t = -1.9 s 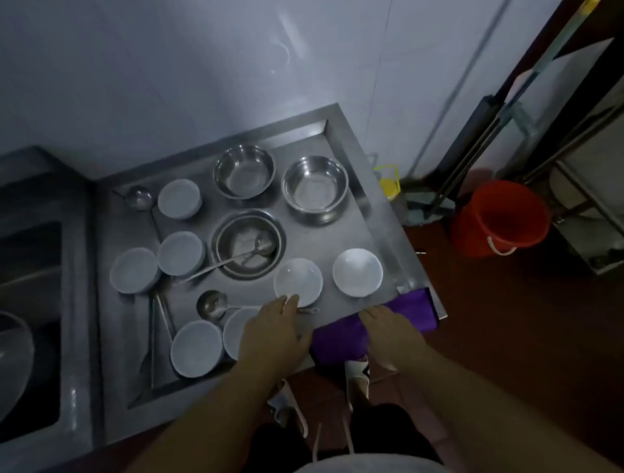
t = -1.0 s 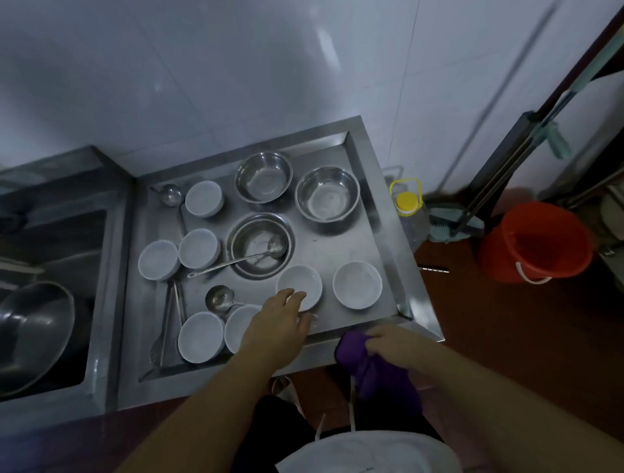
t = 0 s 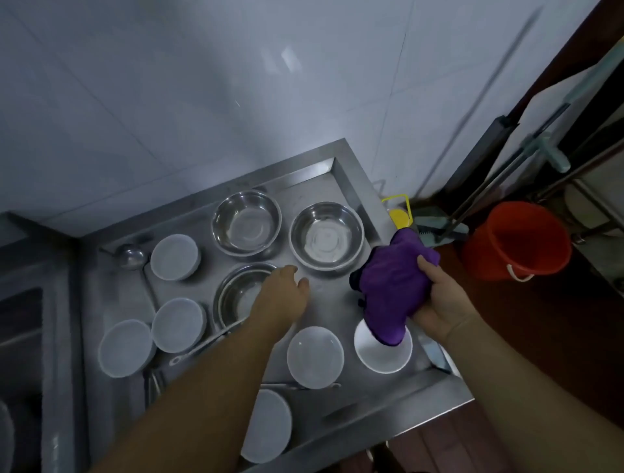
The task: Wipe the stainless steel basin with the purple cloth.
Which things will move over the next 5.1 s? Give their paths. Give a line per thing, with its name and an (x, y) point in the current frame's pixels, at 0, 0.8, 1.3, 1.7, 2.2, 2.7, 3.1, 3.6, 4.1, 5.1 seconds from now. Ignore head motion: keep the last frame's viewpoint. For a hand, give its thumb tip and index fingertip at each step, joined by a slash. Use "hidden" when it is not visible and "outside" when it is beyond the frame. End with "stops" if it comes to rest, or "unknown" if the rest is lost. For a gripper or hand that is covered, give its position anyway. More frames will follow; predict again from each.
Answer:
purple cloth: (394, 283) (399, 272) (391, 248) (329, 268) (280, 307) (184, 449) (214, 408) (180, 326) outside outside
stainless steel basin: (327, 237) (327, 236) (321, 256) (328, 316) (207, 285) (176, 364) (30, 350) (39, 342) (152, 354) (153, 350)
left hand: (304, 277)/(294, 267) (305, 250)/(306, 252) (297, 276)/(305, 273) (304, 344)/(303, 299) (193, 369)/(196, 296) (84, 440)/(138, 367) outside/(17, 349) outside/(24, 351) (43, 408)/(57, 337) outside/(85, 326)
right hand: (413, 260)/(403, 254) (439, 248)/(405, 239) (404, 209)/(382, 221) (305, 293)/(331, 322) (260, 330)/(273, 377) (61, 373)/(91, 370) (87, 318)/(133, 285) (119, 338)/(130, 269) (57, 437)/outside (35, 455)/(14, 391)

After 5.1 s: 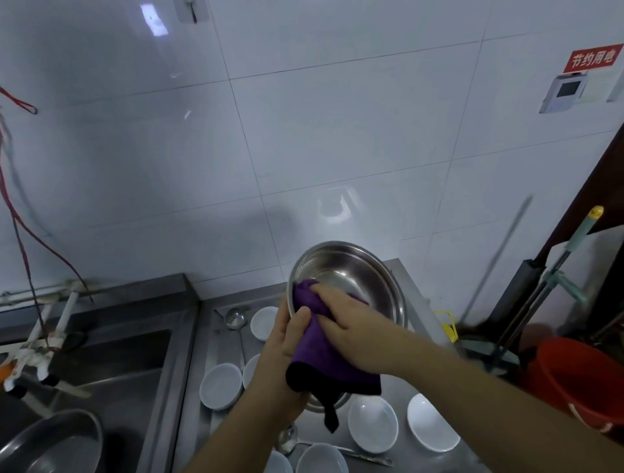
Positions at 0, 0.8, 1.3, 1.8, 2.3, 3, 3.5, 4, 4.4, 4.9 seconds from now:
purple cloth: (325, 351) (325, 286) (358, 285) (379, 307) (377, 350) (339, 298) (340, 305) (340, 327) (323, 311) (334, 289)
stainless steel basin: (347, 295) (329, 269) (335, 284) (347, 274) (334, 297) (310, 315) (315, 326) (303, 270) (301, 263) (328, 308)
left hand: (314, 309)/(312, 291) (321, 308)/(297, 266) (342, 334)/(320, 272) (290, 300)/(293, 295) (291, 306)/(311, 299) (293, 290)/(316, 297) (285, 297)/(318, 311) (274, 267)/(298, 303) (294, 265)/(314, 269) (300, 287)/(327, 284)
right hand: (313, 315)/(300, 300) (319, 289)/(323, 290) (376, 237)/(332, 260) (380, 261)/(363, 268) (370, 298)/(353, 303) (331, 297)/(331, 256) (328, 259)/(318, 258) (322, 312)/(317, 304) (331, 266)/(329, 270) (324, 236)/(316, 236)

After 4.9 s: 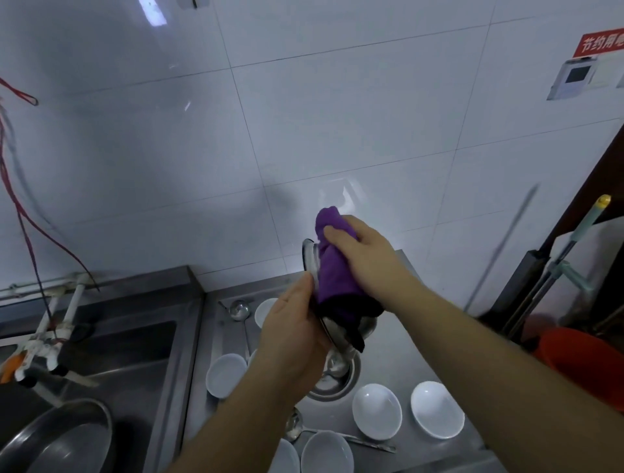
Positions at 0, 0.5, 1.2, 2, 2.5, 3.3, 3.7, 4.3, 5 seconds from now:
purple cloth: (340, 278) (335, 310) (358, 323) (345, 355) (393, 360) (432, 314) (418, 305) (438, 315) (426, 342)
stainless steel basin: (333, 297) (302, 282) (303, 309) (283, 332) (331, 338) (390, 305) (385, 299) stops
left hand: (306, 276)/(332, 273) (286, 279)/(310, 272) (324, 345)/(329, 347) (235, 327)/(244, 335) (288, 333)/(291, 327) (364, 310)/(367, 305) (362, 306)/(366, 298) (335, 313)/(336, 317) (325, 313)/(324, 311)
right hand: (330, 225)/(321, 226) (337, 269)/(327, 276) (329, 280)/(331, 289) (323, 328)/(325, 323) (377, 339)/(379, 336) (422, 303)/(428, 296) (409, 293)/(417, 297) (428, 303)/(439, 303) (417, 333)/(423, 330)

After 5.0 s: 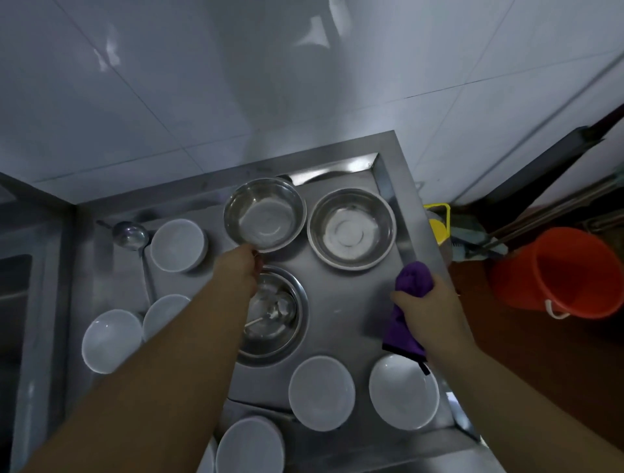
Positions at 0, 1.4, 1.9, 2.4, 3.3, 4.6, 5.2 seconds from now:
purple cloth: (408, 312) outside outside outside outside outside hidden
stainless steel basin: (265, 215) outside outside outside outside outside outside
left hand: (259, 248)/(255, 248) outside outside unknown
right hand: (395, 295)/(406, 293) outside outside outside outside outside unknown

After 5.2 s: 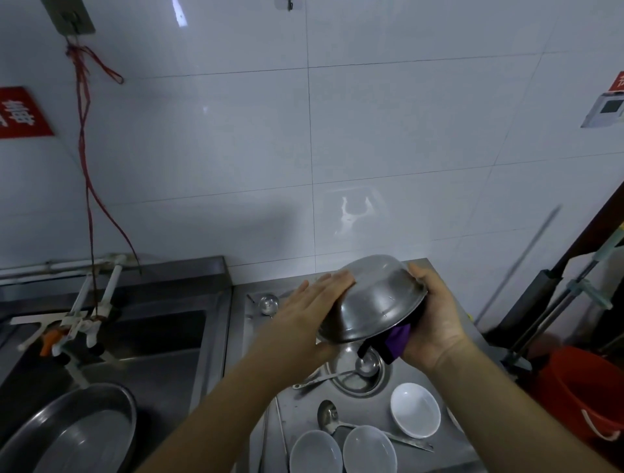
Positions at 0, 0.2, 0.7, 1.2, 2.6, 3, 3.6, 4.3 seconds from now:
purple cloth: (392, 339) (396, 332) (384, 355) (399, 327) (356, 323) (340, 316) (352, 286) (346, 316)
stainless steel basin: (372, 298) (367, 284) (348, 294) (303, 296) (321, 275) (313, 261) (328, 314) (318, 287)
left hand: (348, 343)/(352, 275) (311, 323)/(295, 280) (301, 295)/(312, 290) (281, 274)/(298, 274) (297, 266)/(316, 253) (305, 259)/(316, 248) (306, 292)/(330, 284) (298, 286)/(316, 281)
right hand: (403, 262)/(364, 274) (407, 264)/(380, 269) (391, 291)/(355, 306) (404, 283)/(385, 292) (353, 269)/(334, 282) (350, 281)/(334, 280) (340, 249)/(334, 248) (356, 272)/(351, 261)

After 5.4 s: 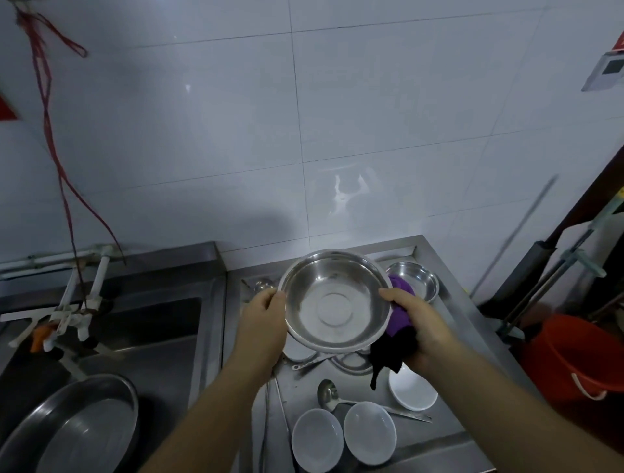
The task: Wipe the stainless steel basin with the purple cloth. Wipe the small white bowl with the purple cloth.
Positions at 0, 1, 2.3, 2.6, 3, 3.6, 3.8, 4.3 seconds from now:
purple cloth: (394, 330) (479, 300) (438, 278) (452, 288) (481, 320) (486, 314) (463, 298) (350, 298)
stainless steel basin: (334, 301) (427, 292) (404, 275) stops
small white bowl: (472, 377) (472, 377) (472, 377) (472, 377) (472, 377) (451, 341) (419, 322) (335, 306)
left hand: (283, 292)/(294, 302) (397, 287)/(398, 289) (378, 278)/(372, 274) (393, 300)/(390, 299) (458, 365)/(454, 362) (433, 345)/(431, 344) (406, 334)/(403, 331) (346, 309)/(359, 302)
right hand: (377, 295)/(371, 290) (463, 290)/(472, 287) (435, 271)/(438, 271) (445, 281)/(451, 279) (471, 311)/(478, 307) (471, 301)/(480, 298) (449, 283)/(454, 278) (347, 297)/(342, 273)

